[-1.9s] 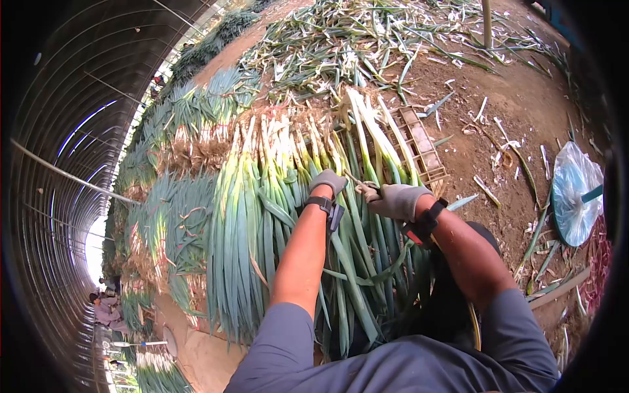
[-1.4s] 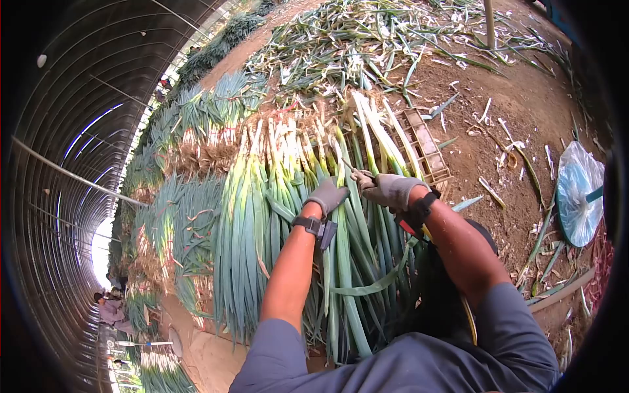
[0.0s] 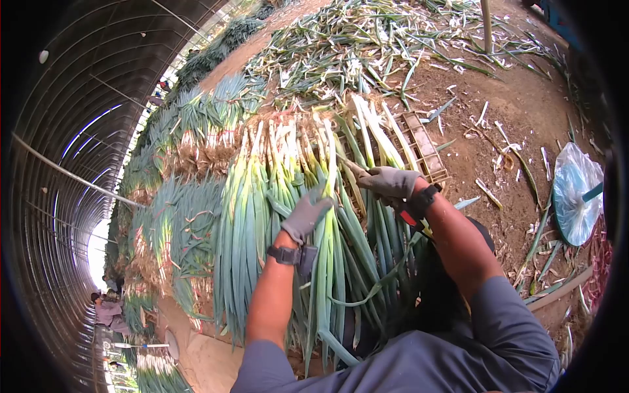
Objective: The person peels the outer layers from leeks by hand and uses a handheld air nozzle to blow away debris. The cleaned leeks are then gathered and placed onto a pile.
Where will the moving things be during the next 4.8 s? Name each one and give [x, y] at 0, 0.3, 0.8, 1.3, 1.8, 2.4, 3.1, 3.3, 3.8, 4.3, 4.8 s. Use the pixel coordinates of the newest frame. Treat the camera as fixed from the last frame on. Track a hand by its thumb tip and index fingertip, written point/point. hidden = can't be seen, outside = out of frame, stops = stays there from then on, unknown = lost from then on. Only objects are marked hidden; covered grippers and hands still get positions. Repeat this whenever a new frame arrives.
air nozzle with hose: [358, 172] [401, 133] [366, 180] [374, 176] [381, 167] [372, 180] [368, 186] [362, 172] [353, 180] [353, 176] [356, 167]
long leek: [328, 192] [363, 141] [402, 141] stops
long leek: hidden hidden hidden hidden hidden [297, 147] [296, 131] [312, 152] [334, 182] [336, 193] [340, 202]
left hand: [332, 199]/[323, 183] [359, 141]/[358, 136] [330, 182]/[326, 180] [343, 180]/[330, 164] [344, 168]/[338, 164] [299, 138]/[292, 129] [299, 139]/[292, 127] [314, 163]/[307, 143] [341, 191]/[330, 176] [348, 210]/[333, 189] [350, 222]/[334, 199]
right hand: [358, 184]/[370, 191] [398, 139]/[403, 156] [367, 187]/[385, 202] [376, 182]/[380, 189] [387, 182]/[396, 189] [374, 186]/[396, 202] [368, 188]/[371, 191] [364, 180]/[375, 194] [351, 183]/[360, 186] [355, 178]/[360, 177] [353, 166]/[360, 170]

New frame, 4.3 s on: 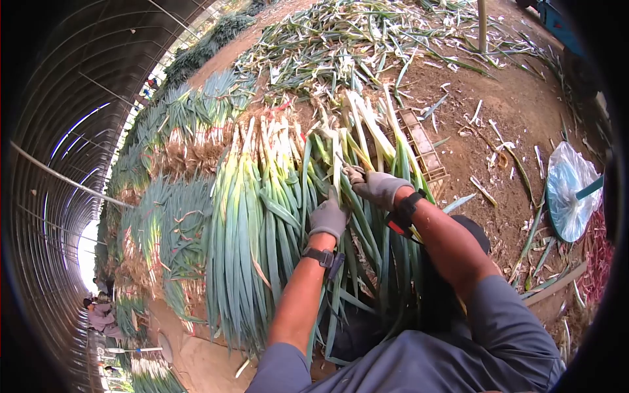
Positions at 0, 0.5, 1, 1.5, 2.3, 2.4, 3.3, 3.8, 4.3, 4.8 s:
air nozzle with hose: [353, 174] [355, 165] [362, 165] [409, 129] [422, 138] [425, 136] [378, 164] [375, 164] [376, 155] [364, 180]
long leek: [336, 192] [341, 201] [333, 199] [358, 138] [393, 138] [393, 138] [393, 138] [393, 138] hidden hidden
long leek: hidden hidden hidden [337, 136] [337, 136] [337, 136] [337, 136] [339, 133] [206, 23] [336, 159]
left hand: [347, 209]/[330, 187] [349, 222]/[332, 198] [338, 206]/[323, 187] [368, 146]/[356, 135] [424, 205]/[426, 195] [350, 112]/[366, 110] [341, 158]/[329, 154] [336, 146]/[336, 146] [208, 41]/[196, 28] [334, 171]/[326, 167]
right hand: [355, 176]/[359, 175] [353, 164]/[358, 168] [365, 177]/[380, 190] [408, 141]/[411, 152] [421, 150]/[423, 158] [423, 148]/[426, 158] [379, 169]/[393, 189] [375, 167]/[391, 189] [379, 168]/[386, 177] [364, 183]/[367, 190]

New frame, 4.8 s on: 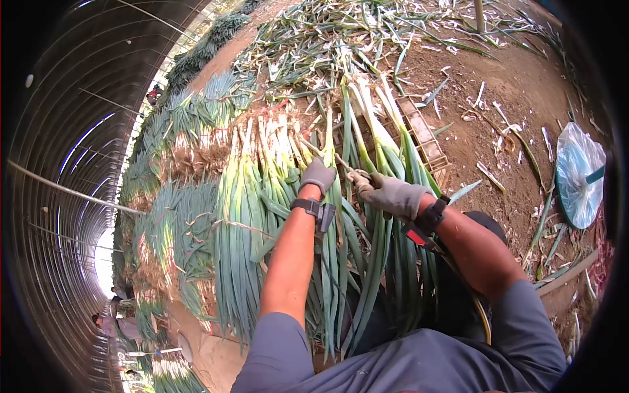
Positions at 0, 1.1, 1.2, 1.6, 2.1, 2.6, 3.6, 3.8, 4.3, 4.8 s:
air nozzle with hose: [357, 178] [345, 176] [344, 177] [341, 176] [345, 164] [398, 124] [362, 162] [360, 163] [355, 183] [349, 191]
long leek: [328, 157] [330, 209] [328, 216] [330, 227] [321, 218] [363, 141] [363, 141] [363, 141] hidden hidden
long leek: hidden hidden hidden hidden hidden hidden [303, 153] [306, 157] [330, 174] [324, 175]
left hand: [331, 168]/[323, 163] [339, 214]/[329, 200] [336, 217]/[331, 206] [335, 235]/[332, 223] [327, 226]/[320, 208] [372, 145]/[362, 136] [298, 137]/[296, 147] [327, 171]/[303, 164] [343, 182]/[321, 175] [331, 181]/[325, 175]
right hand: [355, 182]/[361, 187] [346, 184]/[343, 180] [343, 179]/[339, 180] [339, 180]/[341, 180] [346, 175]/[347, 171] [404, 139]/[402, 146] [361, 170]/[366, 170] [363, 173]/[361, 169] [359, 197]/[366, 194] [347, 200]/[360, 203]

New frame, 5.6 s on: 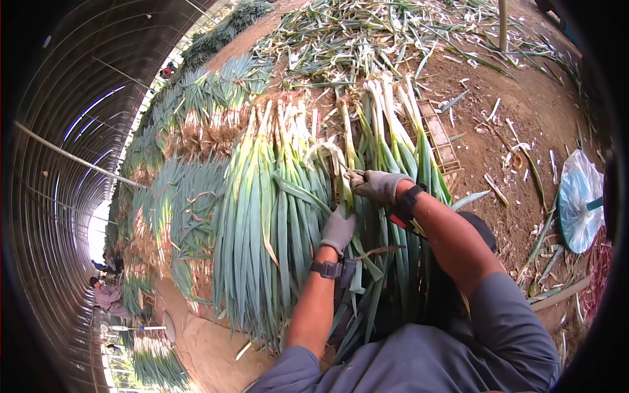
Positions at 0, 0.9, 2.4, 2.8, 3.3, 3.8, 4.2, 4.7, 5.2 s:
air nozzle with hose: [355, 178] [412, 136] [422, 127] [376, 176] [370, 163] [366, 162] [364, 164] [361, 171] [361, 174]
long leek: [345, 204] [397, 138] [420, 140] stops
long leek: [351, 155] [351, 155] [351, 155] [351, 155] [338, 148] [348, 178] [346, 194] [345, 205] [347, 210]
left hand: [352, 213]/[349, 205] [395, 156]/[388, 137] [338, 109]/[344, 106] [359, 172]/[347, 170] [345, 160]/[333, 153] [357, 188]/[346, 176] [355, 203]/[349, 188] [349, 216]/[348, 202] [355, 226]/[339, 205]
right hand: [356, 184]/[357, 189] [407, 142]/[411, 154] [421, 138]/[421, 149] [377, 182]/[392, 196] [369, 164]/[388, 195] [360, 162]/[383, 191] [360, 169]/[377, 191] [356, 174]/[371, 192] [361, 176]/[362, 179]

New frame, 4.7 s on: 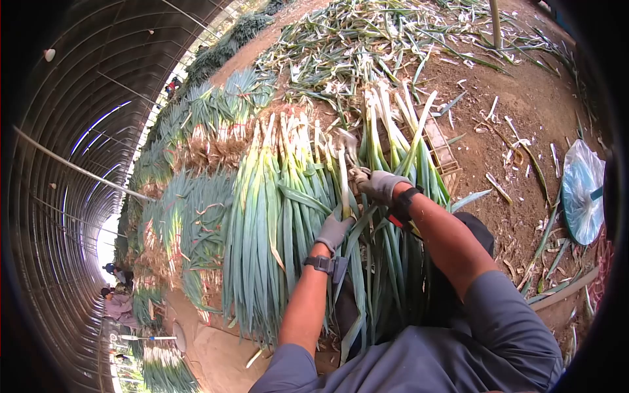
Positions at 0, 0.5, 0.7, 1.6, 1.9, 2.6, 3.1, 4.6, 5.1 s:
air nozzle with hose: [359, 176] [359, 179] [359, 177] [393, 147] [440, 122] [402, 128] [406, 128] [508, 140] hidden
long leek: [346, 209] [350, 214] [349, 216] [333, 136] [367, 133] hidden hidden hidden hidden
bunch of peeled leeks: hidden hidden hidden hidden hidden [382, 133] [381, 135] [232, 83] [354, 226]
clump of leek peels: hidden hidden hidden hidden hidden hidden hidden outside [481, 141]
left hand: [351, 220]/[350, 207] [357, 230]/[341, 210] [356, 228]/[340, 209] [337, 145]/[321, 131] [372, 139]/[354, 130] [393, 140]/[379, 135] [396, 145]/[374, 139] [236, 106]/[222, 78] [356, 257]/[363, 214]
right hand: [353, 178]/[369, 195] [359, 181]/[361, 184] [358, 177]/[359, 181] [396, 161]/[399, 172] [436, 134]/[431, 140] [401, 132]/[405, 140] [404, 132]/[408, 138] [508, 136]/[500, 130] [510, 256]/[529, 230]

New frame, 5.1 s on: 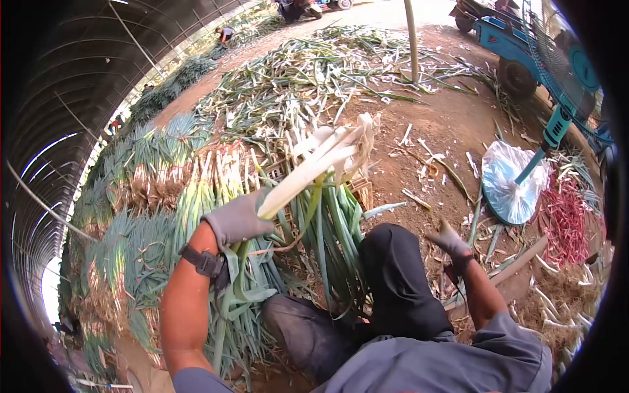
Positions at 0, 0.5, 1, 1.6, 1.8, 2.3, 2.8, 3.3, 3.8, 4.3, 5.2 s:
bunch of peeled leeks: [270, 206] [277, 242] [282, 265] [295, 273] [271, 271] [268, 281] [270, 288] [255, 284] [245, 290] outside outside
clump of leek peels: [360, 140] [378, 158] [440, 165] [405, 147] [416, 92] [374, 140] [378, 170] hidden hidden hidden hidden
left hand: [274, 227]/[277, 200] [281, 265]/[285, 242] [281, 284]/[270, 255] [295, 290]/[288, 262] [277, 287]/[263, 259] [276, 296]/[258, 269] [279, 300]/[266, 278] [269, 289]/[258, 284] [253, 291]/[237, 284] [172, 391]/[157, 384] outside
right hand: [424, 236]/[441, 215] [360, 183]/[353, 169] [442, 170]/[437, 170] [408, 153]/[415, 157] [419, 98]/[419, 99] [402, 148]/[408, 132] [403, 316]/[399, 310] [384, 260]/[383, 253] [376, 243]/[374, 236] [340, 232]/[333, 223] [315, 191]/[301, 187]

